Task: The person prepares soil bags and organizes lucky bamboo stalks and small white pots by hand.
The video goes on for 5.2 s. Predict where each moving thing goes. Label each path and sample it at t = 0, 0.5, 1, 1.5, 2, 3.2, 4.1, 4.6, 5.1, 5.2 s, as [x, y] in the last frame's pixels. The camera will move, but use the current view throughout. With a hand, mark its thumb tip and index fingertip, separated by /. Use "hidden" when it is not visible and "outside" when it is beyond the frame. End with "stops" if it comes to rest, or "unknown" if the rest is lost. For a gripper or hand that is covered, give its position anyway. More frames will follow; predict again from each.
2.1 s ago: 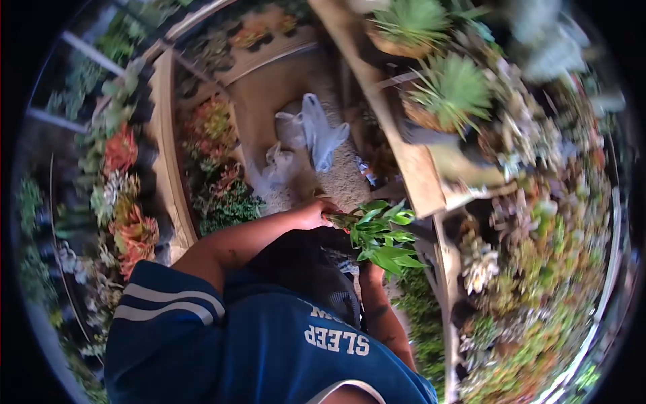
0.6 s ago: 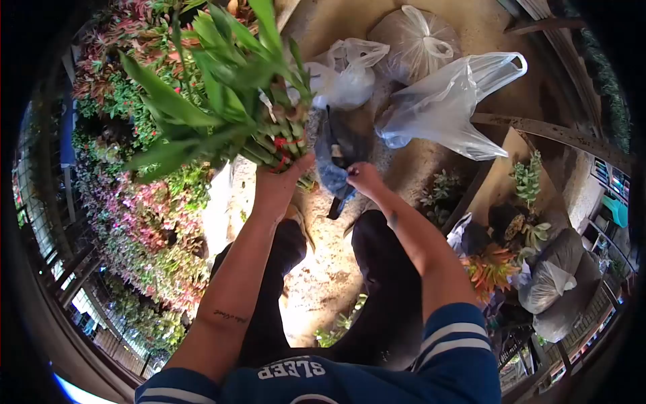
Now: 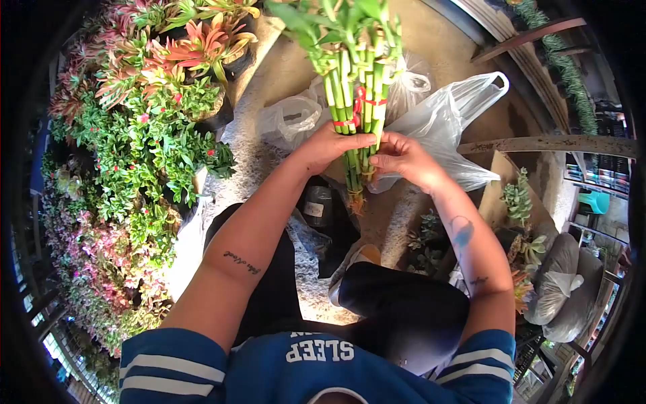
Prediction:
lucky bamboo bundle with red ribbons: [355, 86] [340, 92] [270, 68] [260, 62] [261, 68] [282, 82] [271, 97] [271, 97] [278, 84] [280, 86]
untied translucent bag of brown potting mix: [291, 119] [291, 119] [334, 115] [336, 116] [342, 97] [352, 148] [347, 156] stops
left hand: [373, 140]/[376, 127] [343, 136]/[348, 113] [291, 117]/[294, 100] [280, 109]/[281, 86] [284, 117]/[291, 97] [293, 137]/[308, 116] [266, 166]/[296, 124] [271, 162]/[298, 131] [283, 150]/[301, 121] [282, 154]/[299, 125]
right hand: [373, 165]/[365, 144] [340, 176]/[333, 159] [363, 100]/[361, 68] [390, 94]/[394, 88] [393, 54]/[393, 17] [334, 113]/[341, 101] [339, 147]/[327, 128] [344, 158]/[334, 127] [340, 142]/[334, 115] [339, 166]/[325, 144]

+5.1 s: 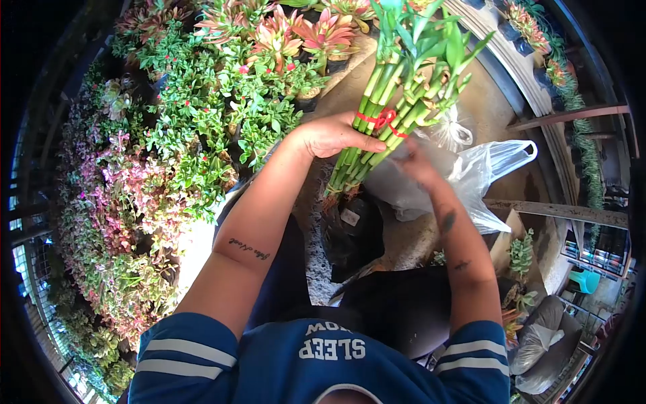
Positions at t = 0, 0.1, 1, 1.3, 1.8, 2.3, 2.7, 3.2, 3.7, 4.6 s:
lucky bamboo bundle with red ribbons: [394, 99] [397, 102] [392, 99] [390, 104] [387, 100] [385, 107] [383, 106] [383, 106] [382, 107] [374, 111]
untied translucent bag of brown potting mix: [394, 182] [392, 182] [393, 173] [393, 174] [393, 165] [393, 172] [393, 165] [390, 171] [391, 171] [394, 157]
left hand: [383, 151]/[396, 135] [383, 154]/[396, 137] [382, 148]/[393, 130] [374, 155]/[385, 138] [371, 146]/[380, 130] [368, 153]/[379, 138] [368, 149]/[377, 134] [366, 152]/[376, 137] [362, 152]/[373, 138] [368, 146]/[374, 132]
right hand: [394, 165]/[395, 141] [383, 186]/[377, 163] [401, 138]/[402, 134] [390, 129]/[387, 116] [388, 199]/[376, 174] [408, 187]/[402, 180] [374, 198]/[363, 192] [395, 163]/[395, 157] [398, 162]/[391, 134] [392, 191]/[381, 187]

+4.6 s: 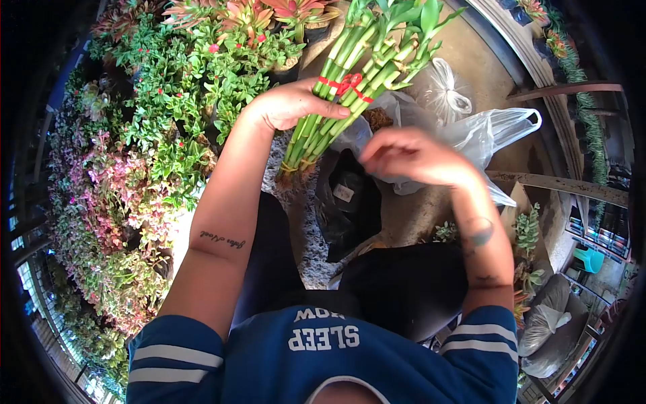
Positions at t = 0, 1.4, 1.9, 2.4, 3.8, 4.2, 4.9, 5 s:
lucky bamboo bundle with red ribbons: [355, 75] [352, 62] [357, 64] [360, 66] [320, 29] [325, 59] [346, 57] [343, 59]
untied translucent bag of brown potting mix: [382, 123] [382, 144] [381, 139] [387, 132] [386, 75] [385, 84] stops
left hand: [350, 112]/[358, 98] [361, 98]/[367, 80] [357, 102]/[365, 84] [356, 109]/[366, 91] [332, 87]/[350, 69] [335, 87]/[355, 69] [352, 93]/[367, 76] [351, 92]/[367, 75]
right hand: [382, 162]/[368, 158] [371, 130]/[368, 118] [398, 132]/[390, 124] [443, 117]/[445, 92] [404, 31]/[413, 16] [355, 181]/[355, 161] [338, 208]/[354, 196] [342, 215]/[350, 202]

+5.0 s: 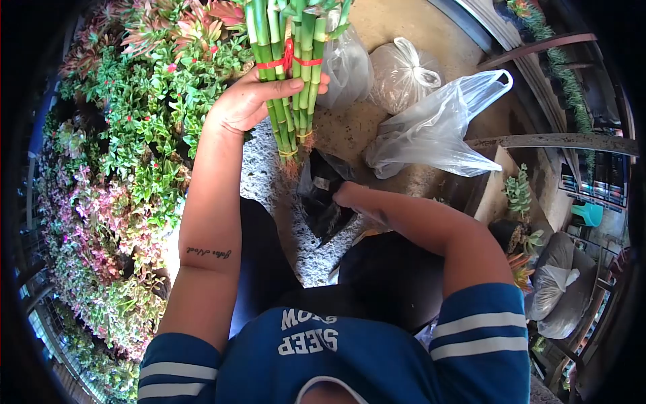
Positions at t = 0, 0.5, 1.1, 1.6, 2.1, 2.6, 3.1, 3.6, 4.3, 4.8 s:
lucky bamboo bundle with red ribbons: [289, 53] [306, 45] [362, 55] [362, 53] [361, 49] [220, 89] [149, 186] [145, 220] [154, 204] [196, 144]
black plastic bag: [326, 195] [334, 182] [415, 190] [430, 166] [422, 168] stops
large white plastic bag with loop handles: [436, 131] [436, 131] [436, 131] [436, 131] [436, 131] [436, 131] [436, 131] [436, 131] [433, 130] [432, 107]
left hand: [301, 82]/[316, 63] [317, 81]/[333, 61] [363, 89]/[376, 81] [363, 88]/[370, 84] [358, 89]/[363, 80] [284, 176]/[279, 154] [232, 251]/[209, 208] [230, 276]/[204, 240] [213, 247]/[195, 212] [251, 206]/[235, 160]
right hand: [327, 208]/[334, 195] [350, 196]/[356, 190] [432, 194]/[433, 197] [440, 176]/[439, 178] [424, 95]/[424, 85] [418, 85]/[419, 69] [409, 76]/[407, 66] [414, 79]/[421, 70] [427, 127]/[426, 127] [415, 96]/[405, 94]

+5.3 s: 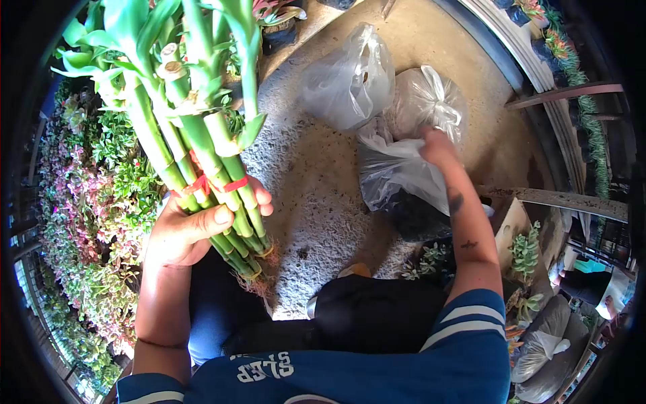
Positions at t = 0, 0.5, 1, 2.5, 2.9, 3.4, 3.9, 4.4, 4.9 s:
lucky bamboo bundle with red ribbons: [187, 136] [210, 131] [229, 132] [283, 105] [261, 121] [320, 153] [317, 171] [192, 230] hidden
large white plastic bag with loop handles: [402, 172] [401, 172] [410, 171] [404, 211] stops
knotted clear bag full of soil: [428, 105] [428, 105] [428, 105] [428, 105] [427, 111] [422, 117] [431, 131] [454, 181] outside
left hand: [231, 212]/[241, 162] [244, 204]/[252, 163] [257, 197]/[268, 166] [295, 172]/[305, 156] [283, 185]/[289, 163] [326, 223]/[336, 199] [324, 241]/[334, 214] [245, 347]/[259, 301] unknown
right hand: [421, 147]/[422, 137] [373, 173]/[378, 134] [416, 155]/[408, 148] [441, 107]/[471, 92] [426, 114]/[433, 98] [443, 114]/[446, 109] [465, 116]/[463, 108] [503, 191]/[503, 170] outside/[479, 403]

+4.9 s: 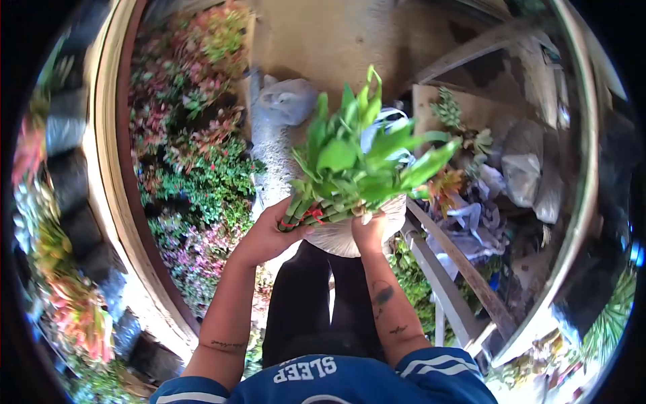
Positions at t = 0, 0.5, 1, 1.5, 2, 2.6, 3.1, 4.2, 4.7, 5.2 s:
lucky bamboo bundle with red ribbons: [348, 182] [418, 281] [409, 331] [412, 355] [402, 333] [392, 325] [378, 331] [379, 332] [385, 331] [388, 332]
knotted clear bag full of soil: [353, 224] [381, 197] [427, 282] [382, 333] [355, 317] [345, 278] [339, 257] [347, 264] stops
small white pot: hidden hidden [336, 301] [336, 301] [336, 301] [336, 301] [336, 301] [333, 299] [352, 280] [358, 283]
left hand: [314, 231]/[313, 206] [369, 262]/[386, 234] [405, 306]/[421, 297] [413, 356]/[418, 348] [391, 335]/[396, 330] [377, 319]/[383, 318] [371, 333]/[374, 335] [372, 334]/[376, 336] [379, 333]/[381, 334] [382, 334]/[387, 335]
right hand: [355, 212]/[357, 201] [384, 292]/[396, 280] [410, 306]/[420, 302] [393, 322]/[392, 320] [354, 312]/[355, 310] [342, 274]/[344, 273] [335, 249]/[336, 247] [337, 297]/[336, 296] [343, 287]/[347, 286] [356, 277]/[359, 280]

